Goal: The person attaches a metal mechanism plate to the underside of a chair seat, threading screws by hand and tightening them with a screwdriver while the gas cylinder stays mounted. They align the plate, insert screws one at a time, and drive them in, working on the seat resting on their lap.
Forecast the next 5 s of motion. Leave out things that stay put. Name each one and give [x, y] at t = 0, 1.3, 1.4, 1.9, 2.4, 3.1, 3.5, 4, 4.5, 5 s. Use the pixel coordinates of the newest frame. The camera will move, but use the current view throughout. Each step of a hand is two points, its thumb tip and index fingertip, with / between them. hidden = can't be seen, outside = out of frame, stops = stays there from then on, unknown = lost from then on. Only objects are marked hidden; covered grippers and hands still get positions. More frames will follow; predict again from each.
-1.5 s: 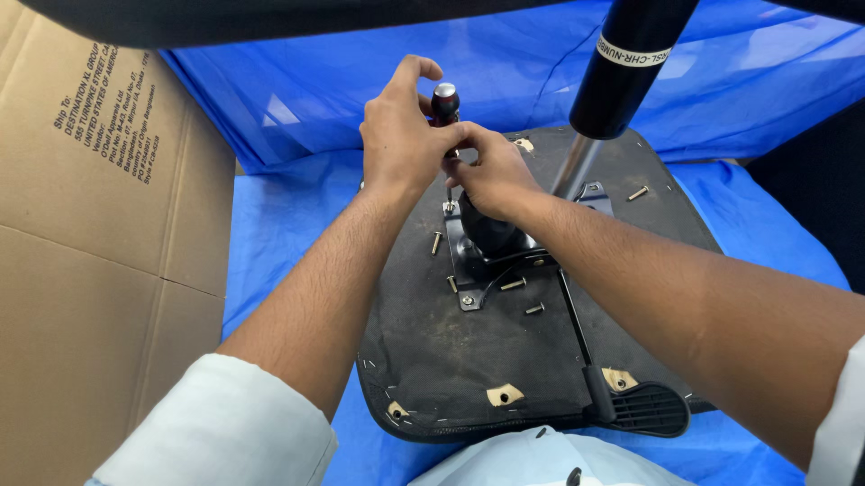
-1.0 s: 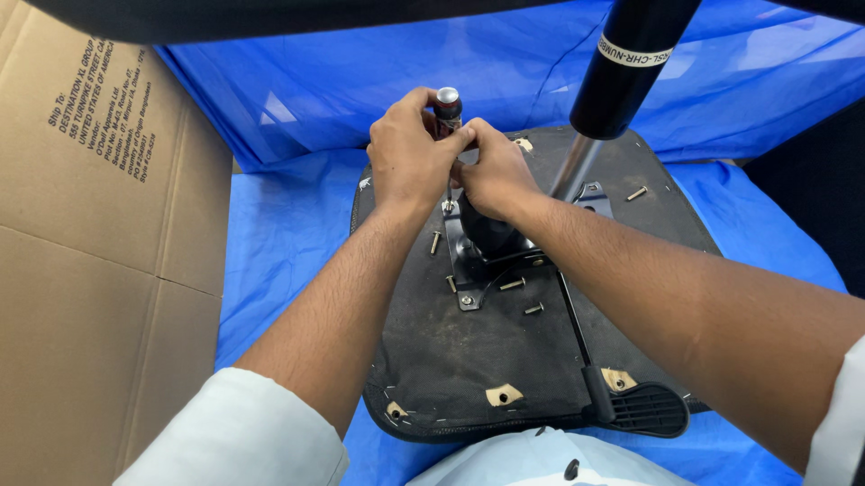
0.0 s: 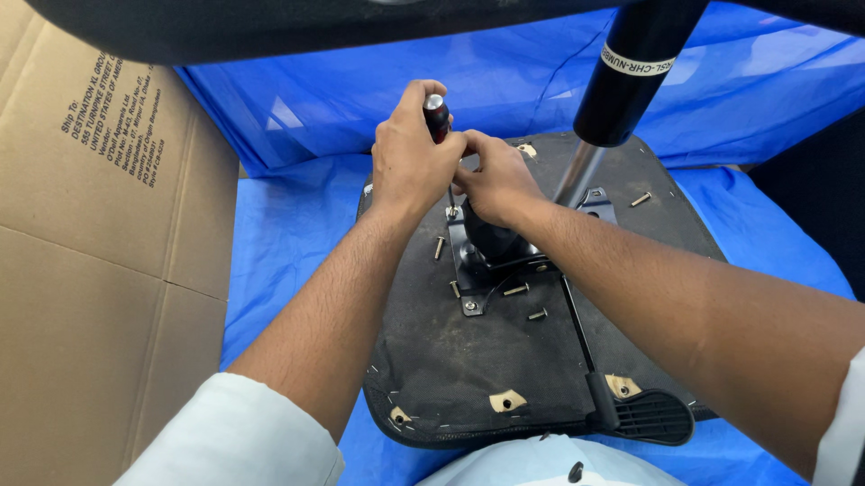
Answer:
left hand: [457, 129]/[441, 90] [477, 121]/[448, 103] [470, 123]/[448, 106] [463, 128]/[447, 89] [458, 134]/[443, 83] [464, 129]/[445, 83] [469, 131]/[446, 89] [472, 140]/[444, 127] [471, 136]/[439, 130] [461, 137]/[442, 105]

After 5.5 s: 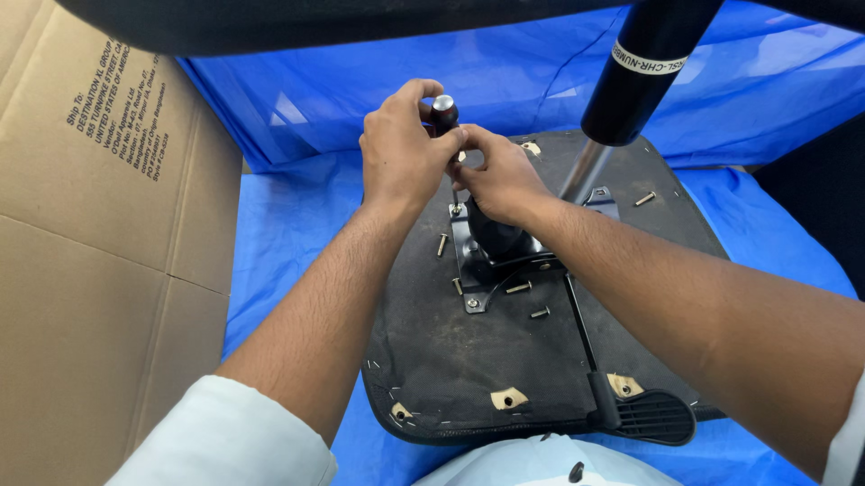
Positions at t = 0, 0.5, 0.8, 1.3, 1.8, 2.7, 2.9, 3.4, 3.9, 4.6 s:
left hand: [463, 130]/[438, 94] [471, 133]/[446, 113] [454, 129]/[439, 78] [466, 138]/[443, 98] [473, 133]/[452, 109] [458, 129]/[444, 89] [461, 130]/[449, 106] [465, 131]/[450, 96] [459, 134]/[441, 88] [462, 136]/[452, 95]
right hand: [447, 165]/[441, 145] [444, 171]/[453, 152] [450, 156]/[445, 141] [445, 162]/[455, 149] [450, 165]/[461, 150] [445, 160]/[444, 146] [448, 158]/[454, 152] [448, 163]/[451, 150] [444, 163]/[444, 148] [450, 163]/[451, 151]

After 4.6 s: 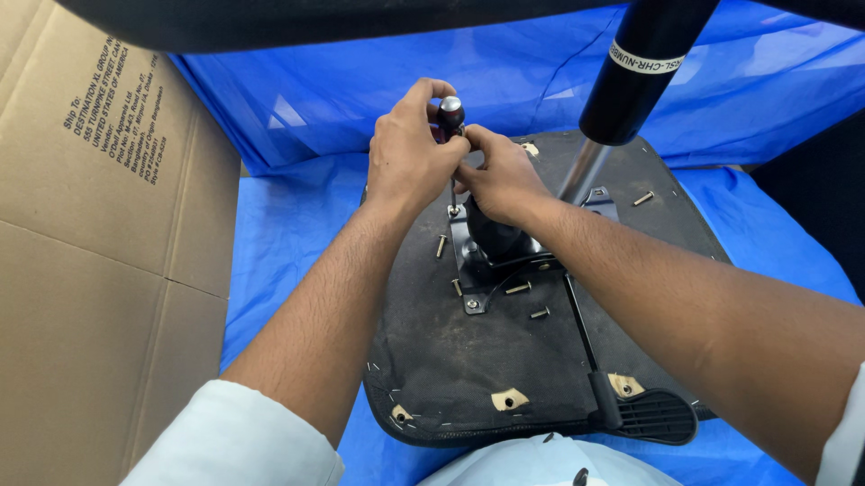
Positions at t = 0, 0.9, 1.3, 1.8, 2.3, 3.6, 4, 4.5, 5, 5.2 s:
left hand: [461, 137]/[451, 96] [475, 132]/[451, 122] [456, 141]/[442, 79] [466, 144]/[444, 129] [464, 130]/[440, 124] [456, 144]/[439, 124] [470, 146]/[444, 123] [442, 147]/[446, 111] [450, 143]/[435, 100] [454, 145]/[433, 107]
right hand: [449, 164]/[450, 152] [450, 175]/[456, 144] [448, 176]/[447, 167] [447, 174]/[456, 153] [443, 176]/[453, 160] [433, 171]/[446, 159] [444, 168]/[454, 156] [443, 172]/[444, 164] stops

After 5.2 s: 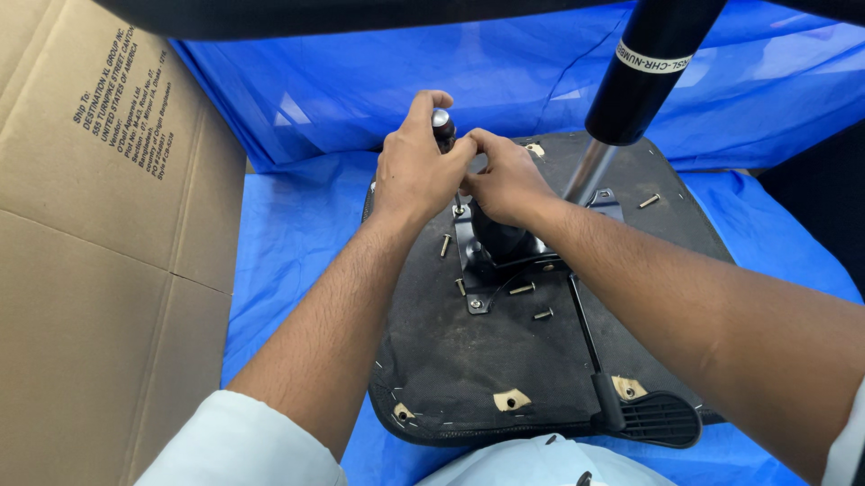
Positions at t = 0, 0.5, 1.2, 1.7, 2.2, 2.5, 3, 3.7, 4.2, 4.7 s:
left hand: [463, 145]/[442, 106] [456, 141]/[443, 96] [466, 135]/[450, 100] [460, 141]/[452, 107] [454, 133]/[453, 97] [469, 134]/[452, 125] [478, 134]/[455, 121] [477, 136]/[445, 125] [466, 143]/[443, 120] [462, 144]/[449, 122]

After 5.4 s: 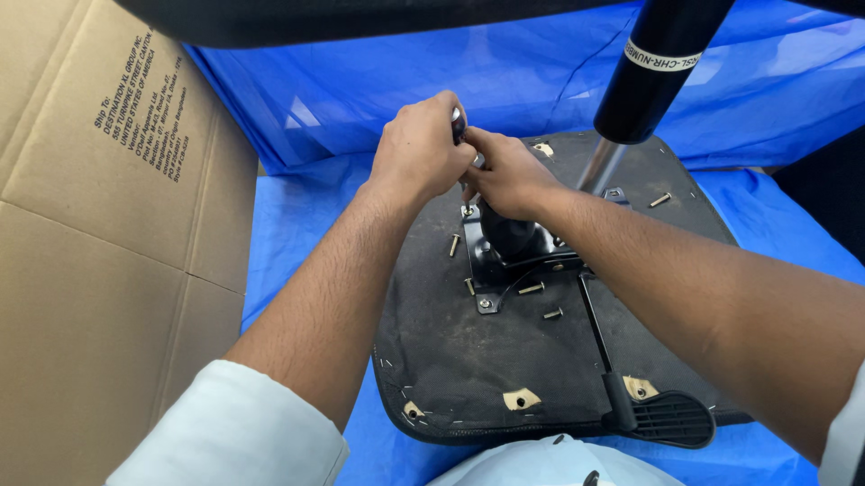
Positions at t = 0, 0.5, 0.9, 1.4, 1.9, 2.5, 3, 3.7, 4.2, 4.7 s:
left hand: [459, 147]/[454, 128] [471, 134]/[448, 131] [452, 144]/[457, 101] [461, 143]/[452, 127] [461, 136]/[439, 124] [459, 131]/[441, 122] [463, 122]/[439, 127] [457, 139]/[445, 133] [456, 149]/[439, 137] [463, 140]/[442, 138]

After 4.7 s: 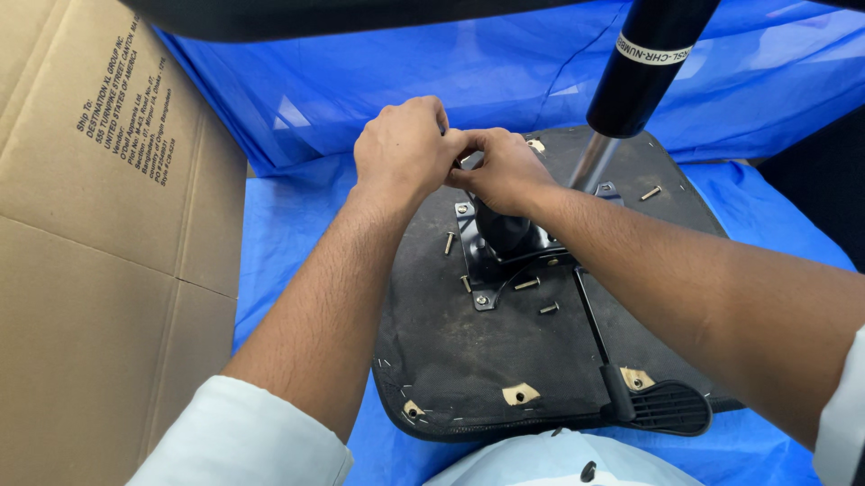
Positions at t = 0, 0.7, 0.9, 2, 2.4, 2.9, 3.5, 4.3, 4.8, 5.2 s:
left hand: [456, 137]/[434, 136] [458, 130]/[433, 125] [453, 123]/[426, 119] [452, 135]/[442, 113] [465, 137]/[449, 123] [459, 132]/[447, 122] [462, 130]/[442, 120] [465, 131]/[444, 120] [466, 132]/[447, 118] [474, 129]/[447, 116]
right hand: [442, 179]/[448, 167] [446, 176]/[449, 151] [473, 158]/[460, 124] [449, 167]/[448, 156] [447, 172]/[449, 159] [447, 173]/[449, 155] [450, 174]/[450, 160] [453, 172]/[449, 156] [450, 174]/[450, 159] [454, 175]/[457, 156]

